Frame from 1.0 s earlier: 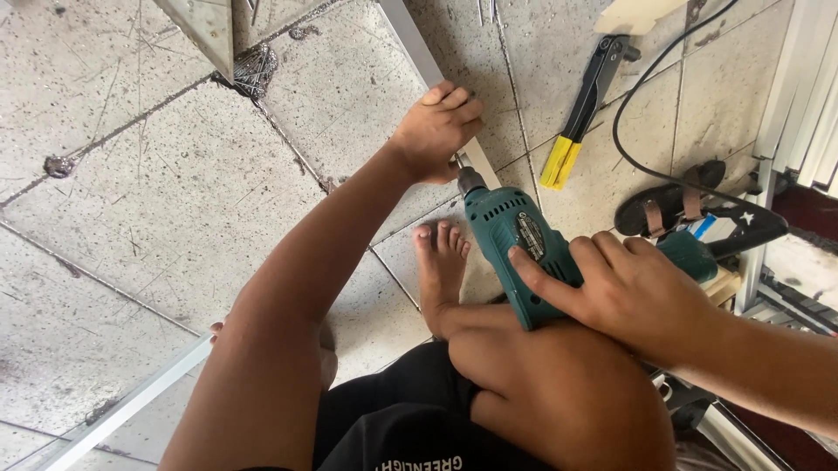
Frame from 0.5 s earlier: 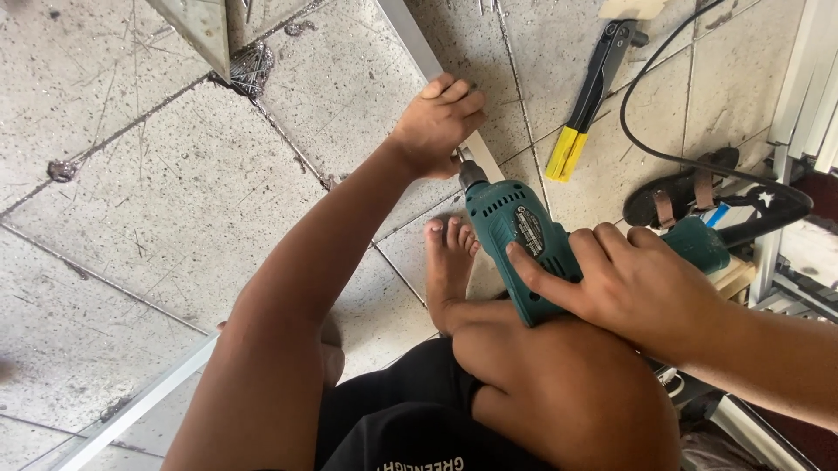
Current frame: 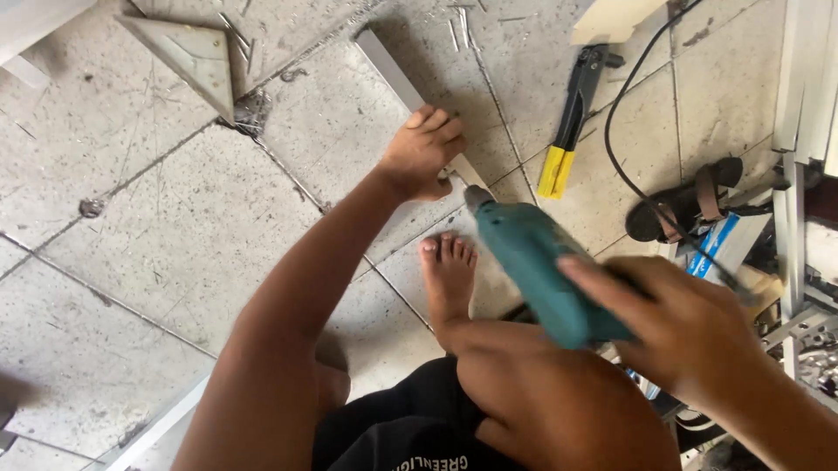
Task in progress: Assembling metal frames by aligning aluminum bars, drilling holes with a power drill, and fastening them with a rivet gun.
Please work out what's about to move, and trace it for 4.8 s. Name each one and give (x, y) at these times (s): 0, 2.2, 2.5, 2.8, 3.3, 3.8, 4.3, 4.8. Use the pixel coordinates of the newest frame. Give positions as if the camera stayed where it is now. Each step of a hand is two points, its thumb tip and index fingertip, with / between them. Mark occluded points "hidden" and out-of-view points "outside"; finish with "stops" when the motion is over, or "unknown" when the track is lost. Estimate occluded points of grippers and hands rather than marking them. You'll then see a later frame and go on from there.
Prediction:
teal power drill: (543, 271) (657, 154) stops
black rivet gun with yellow grips: (575, 115) (513, 246) (504, 232) (472, 224) (473, 211) (542, 173) (550, 165) (488, 172)
aluminum frame with T crossbar: (409, 94) (410, 198) (410, 198) (410, 198) (410, 198) (410, 198) (410, 198) (387, 169)
small metal rivet: hidden hidden hidden hidden (498, 196) (540, 175) (500, 97) hidden
left hand: (444, 180)/(463, 141) (533, 255)/(520, 223) (521, 244)/(504, 223) (478, 236)/(460, 216) (474, 224)/(453, 204) (521, 194)/(514, 175) (439, 177)/(446, 81) (430, 141)/(444, 106)

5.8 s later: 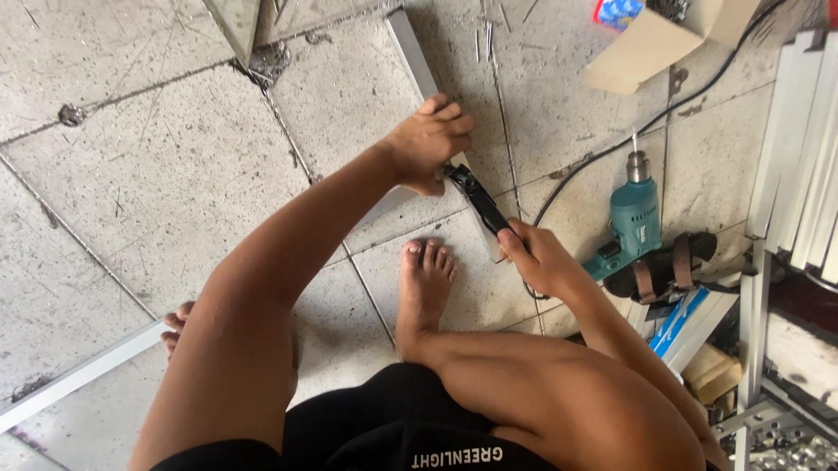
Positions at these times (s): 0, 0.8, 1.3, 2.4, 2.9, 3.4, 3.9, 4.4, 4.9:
black rivet gun with yellow grips: (482, 207) (507, 235) (495, 231) (513, 239) (610, 183) (615, 193) hidden hidden hidden
aluminum frame with T crossbar: (393, 203) (375, 216) (375, 216) (375, 216) (375, 216) (370, 233) (231, 199) outside outside
left hand: (436, 179)/(456, 153) (490, 181)/(506, 206) (484, 189)/(498, 216) (516, 193)/(525, 213) (524, 262)/(517, 231) (284, 304)/(268, 273) outside outside outside
right hand: (505, 232)/(509, 256) (529, 277)/(537, 281) (510, 290)/(518, 269) (495, 267)/(513, 285) (581, 231)/(590, 236) (492, 199)/(521, 166) (434, 157)/(418, 127) outside outside

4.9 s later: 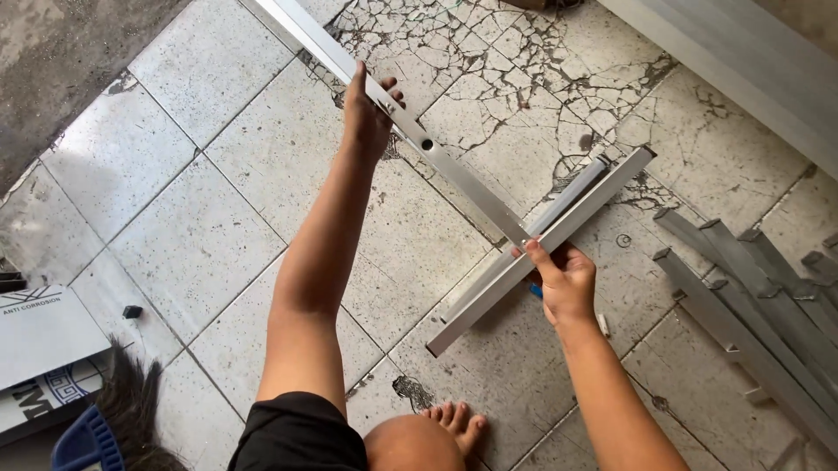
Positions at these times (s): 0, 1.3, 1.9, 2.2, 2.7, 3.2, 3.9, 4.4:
aluminum frame with T crossbar: (432, 152) (435, 127) (447, 125) (456, 149) (470, 152) (473, 159) (475, 157) (506, 162)
left hand: (354, 68)/(365, 68) (378, 68)/(380, 68) (383, 71)/(390, 79) (377, 124)/(372, 119) (397, 122)/(434, 96) (419, 128)/(442, 111) (422, 139)/(442, 111) (469, 143)/(474, 104)
right hand: (531, 250)/(536, 244) (536, 207)/(542, 201) (548, 201)/(551, 204) (539, 223)/(553, 225) (549, 231)/(579, 229) (548, 241)/(572, 233) (553, 239)/(572, 235) (620, 291)/(628, 285)

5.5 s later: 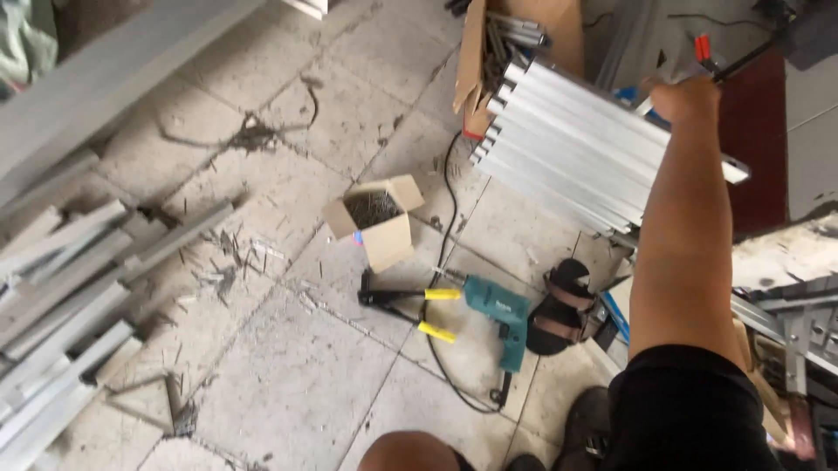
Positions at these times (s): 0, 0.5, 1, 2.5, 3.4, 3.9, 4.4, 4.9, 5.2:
long aluminum bar with end piece: (635, 120) (629, 108) (540, 95) outside outside (321, 428) outside (309, 462) (308, 455)
short aluminum crossbar: hidden hidden hidden hidden (166, 406) (328, 358) (317, 366) (321, 349) (322, 347)
right hand: (650, 81)/(687, 93) (645, 79)/(638, 102) (500, 165)/(504, 152) outside (299, 379)/(284, 357) (397, 410)/(393, 381) (398, 399)/(377, 365) (391, 384)/(379, 364) (387, 381)/(375, 360)

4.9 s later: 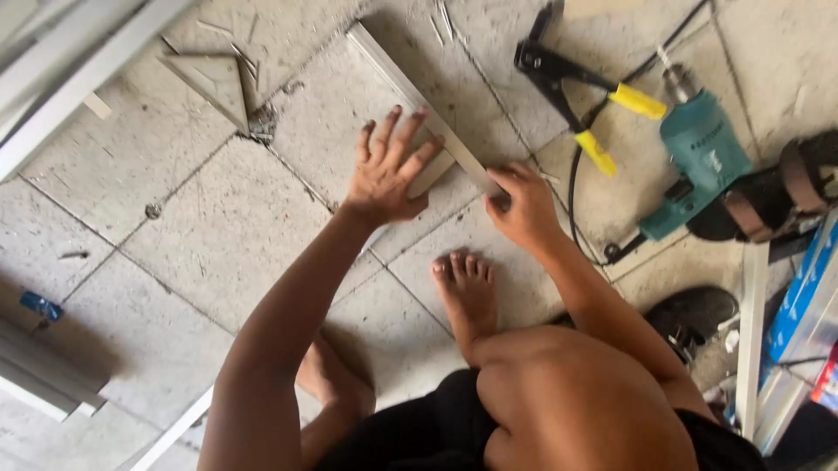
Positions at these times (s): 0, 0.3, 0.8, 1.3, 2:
teal power drill: (700, 147) (700, 147) (700, 147) (700, 147) (677, 145)
short aluminum crossbar: (429, 118) (430, 114) (434, 125) (442, 137) (438, 141)
left hand: (427, 185)/(441, 137) (428, 174)/(453, 125) (433, 177)/(459, 137) (436, 175)/(452, 143) (437, 184)/(458, 149)
right hand: (487, 200)/(487, 173) (485, 195)/(483, 166) (485, 198)/(482, 170) (516, 196)/(522, 170) (681, 180)/(676, 181)

